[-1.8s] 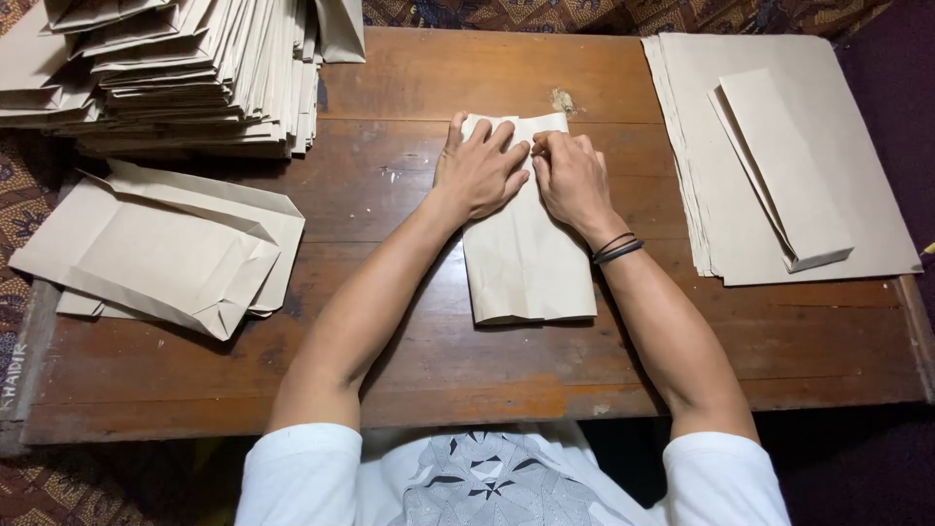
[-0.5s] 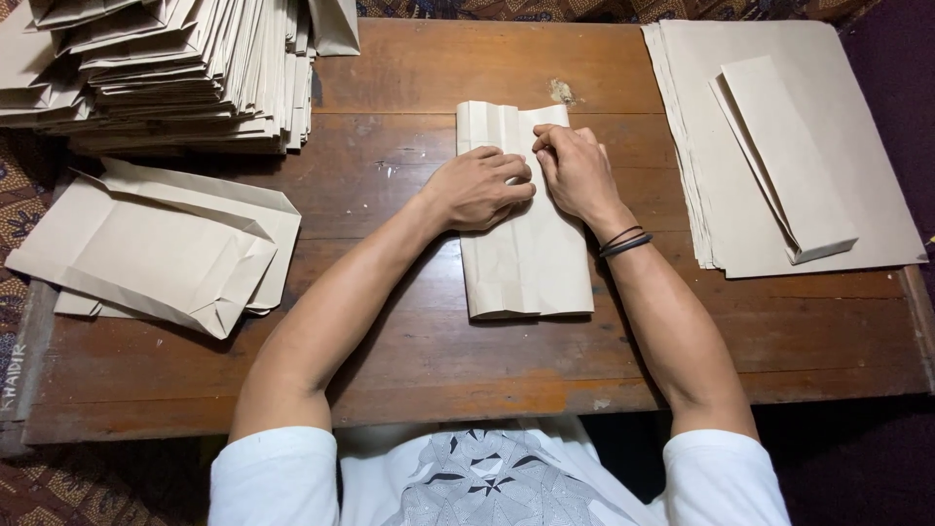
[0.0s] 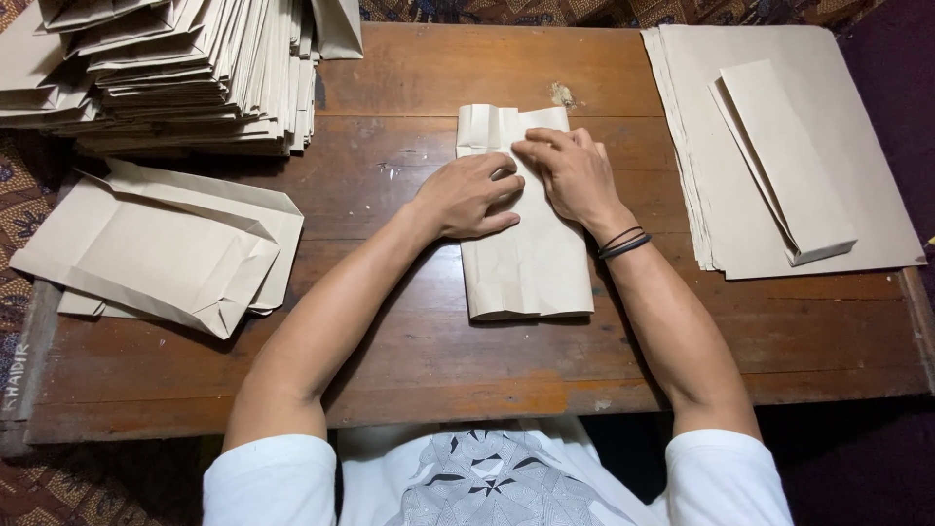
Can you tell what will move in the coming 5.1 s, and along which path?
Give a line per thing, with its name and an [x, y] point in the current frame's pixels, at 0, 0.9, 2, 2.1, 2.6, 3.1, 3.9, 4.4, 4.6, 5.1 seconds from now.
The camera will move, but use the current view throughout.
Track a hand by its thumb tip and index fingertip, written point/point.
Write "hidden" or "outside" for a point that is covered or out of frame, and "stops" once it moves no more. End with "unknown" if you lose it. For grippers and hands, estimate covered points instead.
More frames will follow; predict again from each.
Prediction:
left hand: [518, 218]/[514, 191] [515, 219]/[499, 155] [498, 198]/[503, 162] [486, 214]/[494, 173] [471, 261]/[478, 226] [528, 261]/[528, 253] [499, 303]/[528, 287] [499, 315]/[528, 296] [499, 312]/[531, 302] [497, 313]/[530, 306]
right hand: [535, 158]/[517, 151] [538, 161]/[512, 145] [512, 160]/[510, 144] [513, 161]/[511, 144] [512, 161]/[510, 146] [512, 158]/[512, 143] stops

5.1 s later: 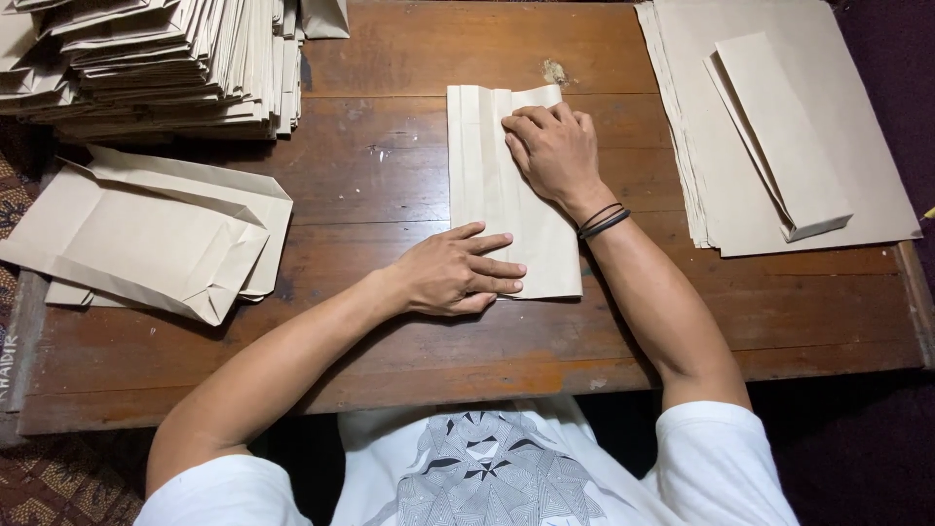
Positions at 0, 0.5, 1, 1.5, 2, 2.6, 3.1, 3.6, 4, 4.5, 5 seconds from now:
beige paper sheet folded into a flat sleeve: [511, 193] [512, 191] [513, 193] [513, 193] [514, 191] [504, 199] [467, 228] stops
left hand: [492, 296]/[525, 289] [490, 297]/[521, 288] [465, 324]/[494, 302] [497, 263]/[503, 247] [528, 230]/[510, 187] [510, 236]/[503, 182] [477, 267]/[469, 230] [476, 277]/[465, 233] [466, 239]/[458, 228] [465, 206]/[457, 200] [471, 219]/[469, 182]
right hand: [510, 136]/[506, 125] [511, 136]/[507, 125] [505, 145]/[499, 128] [500, 154]/[493, 149] [504, 158]/[501, 151] [507, 170]/[504, 161] [509, 250]/[509, 229] [475, 245]/[458, 217] [471, 233]/[465, 196] [470, 235]/[466, 193] [469, 237]/[479, 188]

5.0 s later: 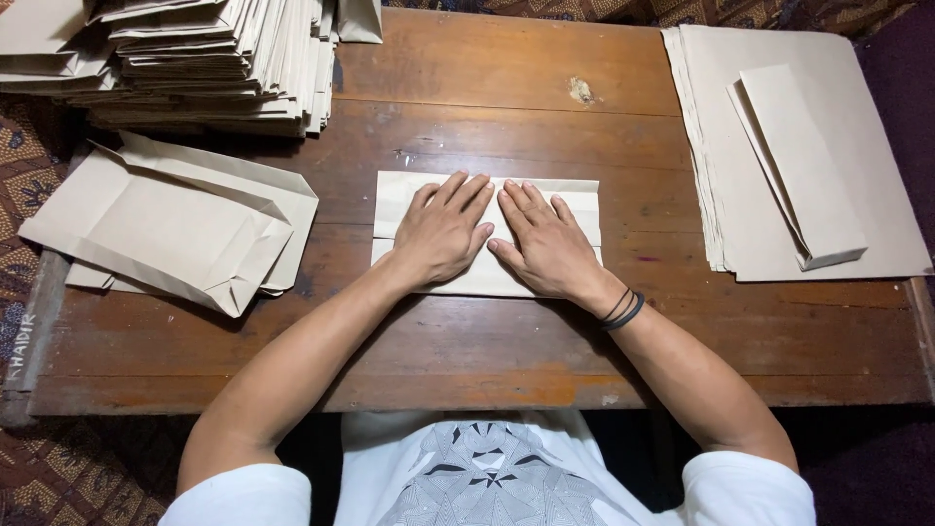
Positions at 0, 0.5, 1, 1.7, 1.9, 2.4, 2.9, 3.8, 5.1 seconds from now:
left hand: [490, 226]/[490, 190] [494, 228]/[489, 186] [493, 229]/[488, 186] [496, 229]/[488, 186] [498, 234]/[487, 186] [495, 229]/[485, 184] [494, 230]/[485, 183] [474, 218]/[463, 171] [421, 221]/[408, 171]
right hand: [488, 244]/[499, 196] [525, 230]/[549, 183] [506, 234]/[511, 192] [555, 226]/[560, 187] [566, 220]/[562, 187] [546, 259]/[545, 229] [521, 230]/[518, 202] [530, 228]/[523, 198] [427, 229]/[421, 192]

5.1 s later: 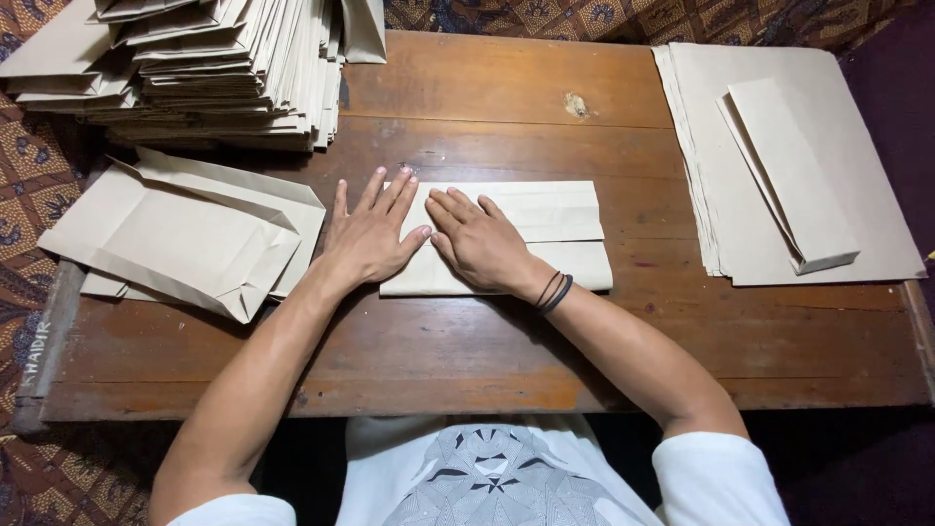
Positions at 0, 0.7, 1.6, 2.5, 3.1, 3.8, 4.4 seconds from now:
left hand: [426, 229]/[414, 183] [434, 228]/[421, 182] [437, 218]/[430, 180] [487, 310]/[480, 256] [484, 305]/[475, 264] [477, 268]/[468, 244] [485, 269]/[466, 232]
right hand: [433, 238]/[427, 202] [549, 215]/[565, 182] [557, 214]/[565, 182] [475, 240]/[463, 217] [470, 240]/[462, 216] [473, 237]/[459, 216] [479, 234]/[462, 209]

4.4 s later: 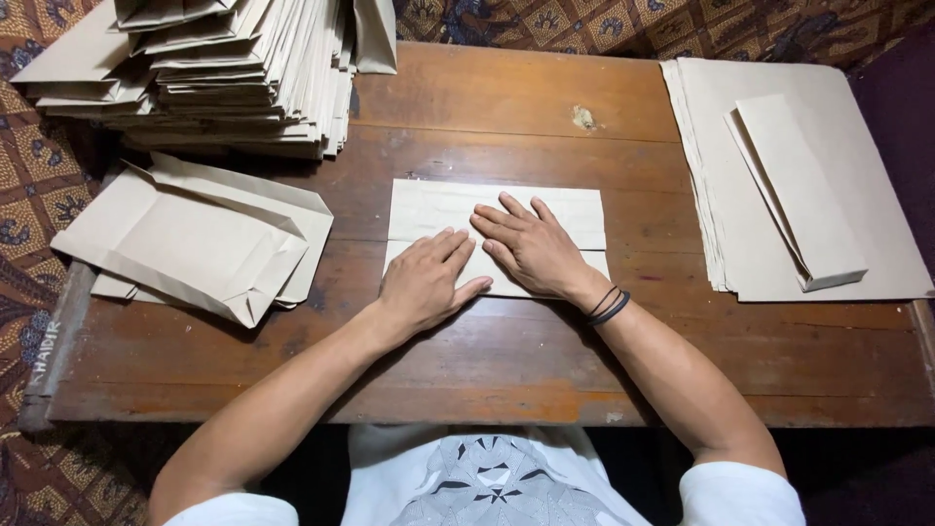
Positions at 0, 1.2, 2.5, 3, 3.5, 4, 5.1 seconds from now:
beige paper sheet folded into a flat sleeve: [497, 240] [500, 241] [532, 258] stops
left hand: [489, 280]/[471, 242] [469, 233]/[447, 192] [472, 278]/[499, 245] [489, 262]/[504, 229] [476, 270]/[484, 228] [477, 274]/[474, 221] [504, 252]/[501, 211]
right hand: [483, 244]/[468, 219] [486, 245]/[471, 220] [528, 266]/[505, 251] [540, 262]/[525, 250] [581, 279]/[589, 222] [484, 249]/[481, 212] [577, 215]/[594, 182]

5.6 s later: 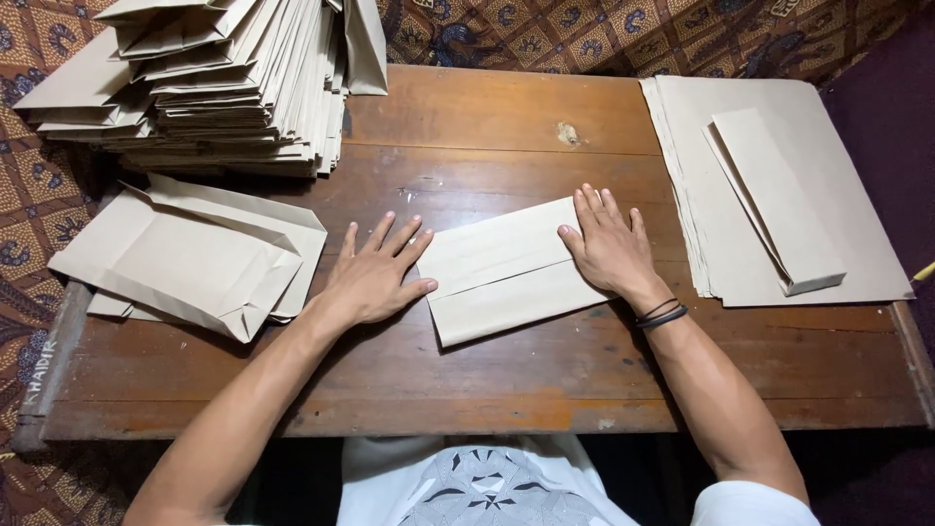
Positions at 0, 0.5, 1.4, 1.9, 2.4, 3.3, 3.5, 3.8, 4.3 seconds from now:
left hand: [433, 284]/[428, 237] [543, 258]/[548, 221] [486, 268]/[486, 227] [484, 268]/[485, 226] [529, 273]/[559, 264] [467, 278]/[488, 266] [468, 279]/[488, 267] [468, 278]/[487, 265] [516, 271]/[496, 249]

